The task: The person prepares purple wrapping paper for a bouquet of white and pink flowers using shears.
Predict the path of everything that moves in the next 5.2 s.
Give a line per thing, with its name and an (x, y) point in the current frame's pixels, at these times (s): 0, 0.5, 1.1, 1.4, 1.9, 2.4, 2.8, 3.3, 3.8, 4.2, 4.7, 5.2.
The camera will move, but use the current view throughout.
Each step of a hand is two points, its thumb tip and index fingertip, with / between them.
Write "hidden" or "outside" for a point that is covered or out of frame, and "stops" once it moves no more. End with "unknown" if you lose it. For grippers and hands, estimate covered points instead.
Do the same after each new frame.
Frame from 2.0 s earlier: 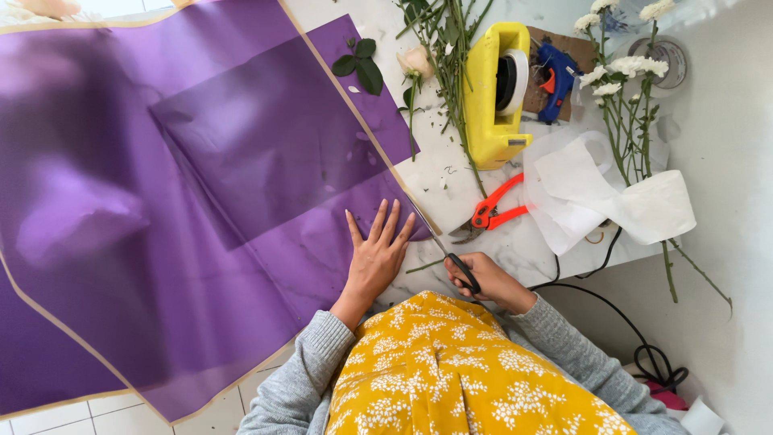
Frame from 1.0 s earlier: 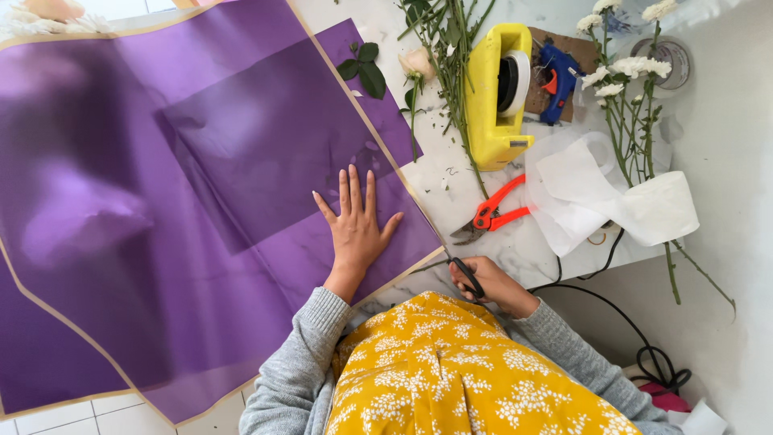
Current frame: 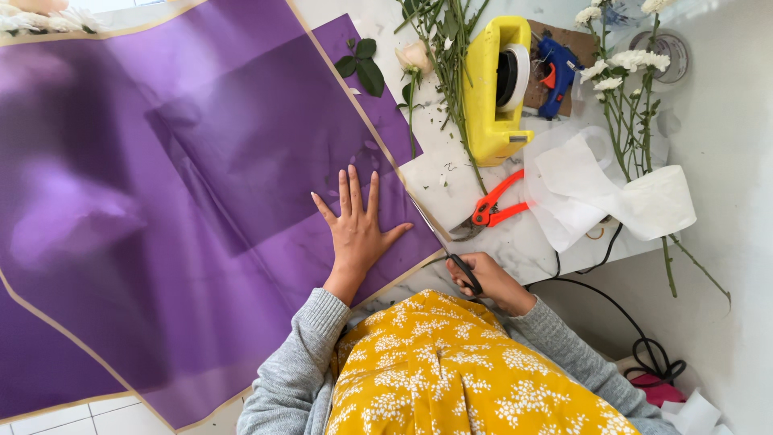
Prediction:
black-handled scissors: (447, 251) (447, 252) (447, 248) (446, 246) (440, 237) (432, 229) (428, 226) (423, 218) (416, 210) (409, 201) (401, 190) (392, 177)
translucent purple wrapping sheet with gold border: (217, 187) (217, 189) (218, 191) (219, 193) (216, 192) (214, 193) (212, 198) (211, 199) (211, 200) (207, 197) (205, 195) (202, 193)
left hand: (411, 228)/(376, 172) (414, 234)/(376, 172) (414, 238)/(376, 173) (413, 240)/(376, 173) (415, 242)/(377, 175) (414, 246)/(376, 180) (414, 252)/(376, 186) (415, 257)/(378, 190) (416, 262)/(379, 195) stops
right hand: (444, 262)/(452, 278) (447, 260)/(455, 279) (446, 258)/(454, 277) (445, 253)/(453, 272) (437, 241)/(447, 262) (430, 233)/(439, 256) (426, 229)/(434, 252) (421, 222)/(429, 244) (413, 214)/(422, 236) (403, 205)/(412, 228) (396, 192)/(406, 217) (386, 177)/(396, 204)

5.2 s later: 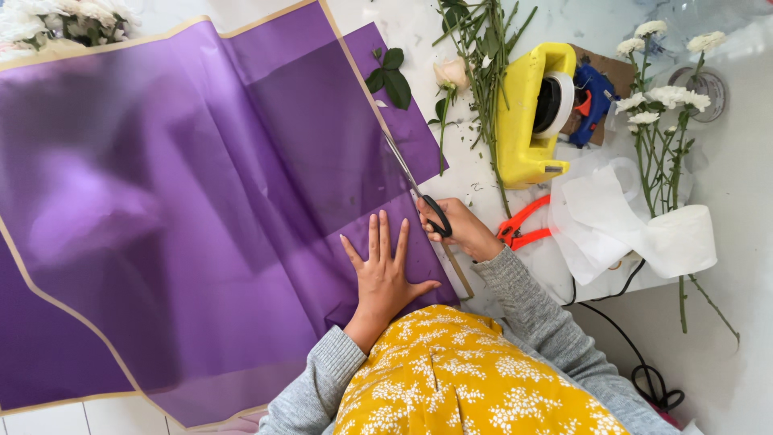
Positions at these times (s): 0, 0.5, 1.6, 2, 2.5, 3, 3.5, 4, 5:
black-handled scissors: (420, 196) (417, 193) (412, 196) (410, 197) (409, 195) (406, 194) (405, 191) (403, 189) (394, 175)
translucent purple wrapping sheet with gold border: (227, 199) (224, 206) (219, 225) (217, 230) (215, 235) (214, 240) (221, 248) (226, 257) (233, 267)
small plain purple sheet: (308, 146) (308, 146) (308, 146) (308, 146) (310, 161) (311, 176) (316, 186) (323, 197) (328, 210)
left hand: (437, 287)/(407, 220) (388, 216)/(369, 167) (402, 220)/(366, 150) (394, 210)/(357, 148) unknown
right hand: (414, 197)/(421, 223) (413, 196)/(421, 222) (407, 197)/(414, 224) (405, 200)/(413, 225) (404, 197)/(409, 223) (400, 194)/(407, 222) (399, 194)/(406, 221) (396, 190)/(403, 215) (387, 179)/(394, 205)

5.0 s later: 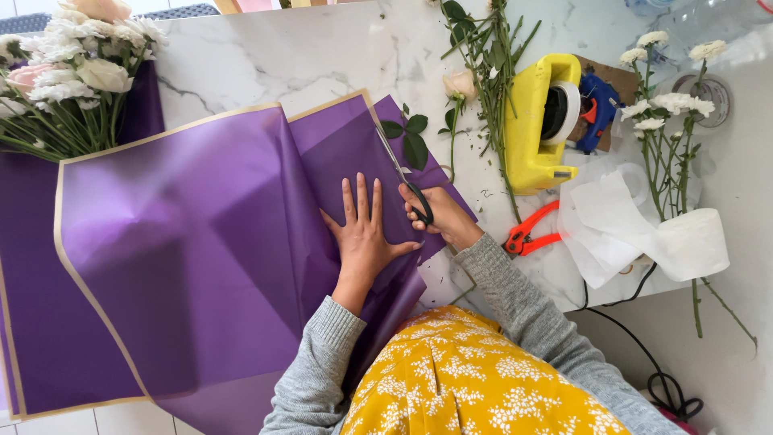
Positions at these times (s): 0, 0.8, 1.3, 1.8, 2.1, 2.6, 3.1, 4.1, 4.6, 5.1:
black-handled scissors: (406, 181) (400, 170) (395, 161) (393, 156) (401, 148) (424, 153) (428, 177) (551, 164) (507, 194) (480, 208)
translucent purple wrapping sheet with gold border: (251, 271) (252, 270) (252, 271) (251, 271) (251, 273) (242, 250) (250, 244) (315, 205) (296, 201) (300, 220)
small plain purple sheet: (342, 215) (342, 217) (342, 217) (342, 217) (342, 217) (347, 204) (347, 207) (390, 247) stops
thin gold paper strip: hidden hidden hidden (451, 254) (449, 247) (454, 238) (462, 254) hidden hidden (530, 227)
left hand: (417, 251)/(379, 182) (416, 254)/(380, 186) (417, 257)/(379, 188) (417, 257)/(379, 188) (417, 259)/(380, 190) (402, 254)/(391, 175) (384, 200)/(370, 158) (394, 214)/(381, 173) (327, 188)/(311, 160) (339, 185)/(327, 155)
right hand: (399, 184)/(406, 210) (393, 172)/(401, 198) (388, 161)/(397, 189) (384, 155)/(394, 182) (392, 160)/(400, 177) (413, 185)/(422, 182) (417, 205)/(421, 206) (508, 175)/(527, 175) (478, 216)/(493, 218) (460, 231)/(473, 234)

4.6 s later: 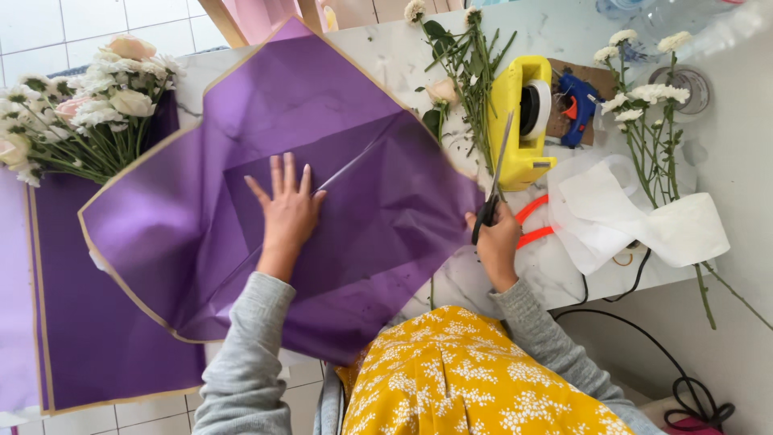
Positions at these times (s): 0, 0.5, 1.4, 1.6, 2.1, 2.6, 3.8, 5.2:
black-handled scissors: (495, 191) (472, 208) (437, 200) (418, 196) (424, 192) (431, 190) (451, 251) (449, 253)
translucent purple wrapping sheet with gold border: (296, 205) (301, 225) (281, 235) (277, 233) (269, 225) (269, 220) (274, 207) (273, 212)
small plain purple sheet: (338, 199) (338, 199) (338, 199) (338, 199) (314, 191) (308, 180) (301, 178) (297, 181)
left hand: (324, 194)/(309, 169) (336, 191)/(325, 164) (359, 215)/(352, 176) (349, 205)/(340, 171) (376, 211)/(369, 172) (418, 236)/(394, 183) (406, 222)/(415, 213) (406, 222)/(417, 211)
right hand: (469, 214)/(483, 215) (454, 231)/(467, 233) (421, 227)/(436, 224) (409, 223)/(423, 221) (414, 218)/(425, 215) (418, 217)/(426, 212) (450, 258)/(456, 280) (447, 259)/(455, 280)

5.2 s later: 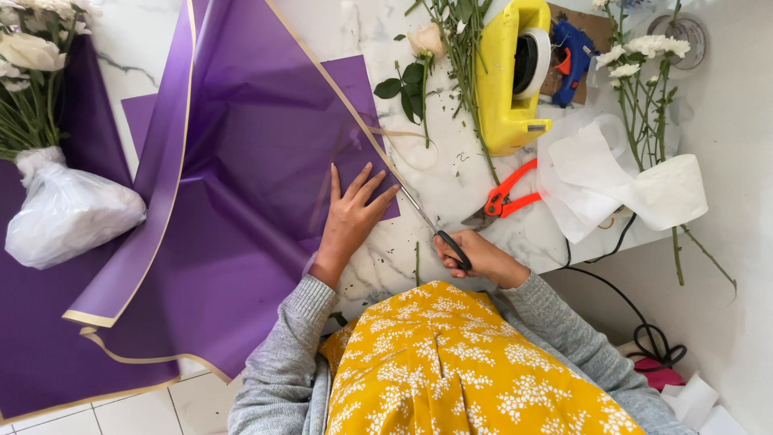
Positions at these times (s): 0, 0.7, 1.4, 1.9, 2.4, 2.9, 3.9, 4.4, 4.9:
black-handled scissors: (435, 230) (435, 231) (438, 231) (438, 233) (439, 232) (436, 231) (432, 225) (429, 212) (435, 230)
left hand: (389, 199)/(401, 187) (391, 197)/(393, 179) (393, 191)/(396, 189) (396, 195)/(396, 195) (397, 197)/(397, 198) (397, 198)/(397, 201) (405, 207)/(405, 210) (410, 212)/(409, 214) (387, 179)/(361, 137)
right hand: (433, 236)/(442, 258) (433, 237)/(444, 257) (436, 239)/(446, 258) (436, 242)/(445, 259) (436, 243)/(446, 258) (434, 239)/(444, 258) (430, 230)/(439, 250) (426, 217)/(434, 238) (433, 242)/(444, 253)

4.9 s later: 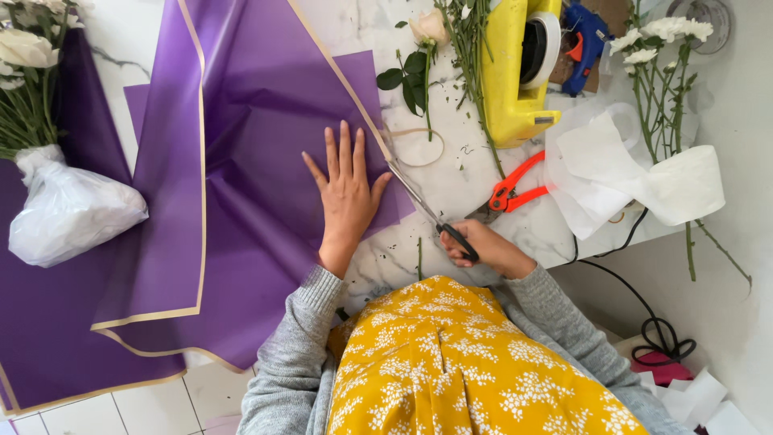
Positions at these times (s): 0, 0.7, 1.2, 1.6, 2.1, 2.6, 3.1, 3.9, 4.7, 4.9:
translucent purple wrapping sheet with gold border: (244, 193) (247, 196) (250, 194) (251, 195) (252, 198) (253, 198) (254, 196) (255, 205) stops
small plain purple sheet: (262, 153) (262, 153) (262, 153) (262, 153) (262, 153) (262, 153) (262, 153) (274, 182) (280, 182) (284, 182)
left hand: (389, 172)/(361, 130) (389, 183)/(358, 145) (380, 182)/(359, 149) (385, 192)/(361, 157) (392, 197)/(364, 161) (392, 197)/(364, 161) (359, 185)/(318, 148) (399, 205)/(361, 160) (404, 209)/(359, 162) (397, 205)/(361, 162)
right hand: (436, 236)/(447, 247) (441, 244)/(454, 257) (427, 230)/(437, 246) (423, 222)/(427, 245) (422, 224)/(427, 245) (424, 225)/(430, 245) (427, 230)/(435, 248) (425, 237)/(431, 251) (419, 231)/(425, 248) (420, 230)/(427, 247)

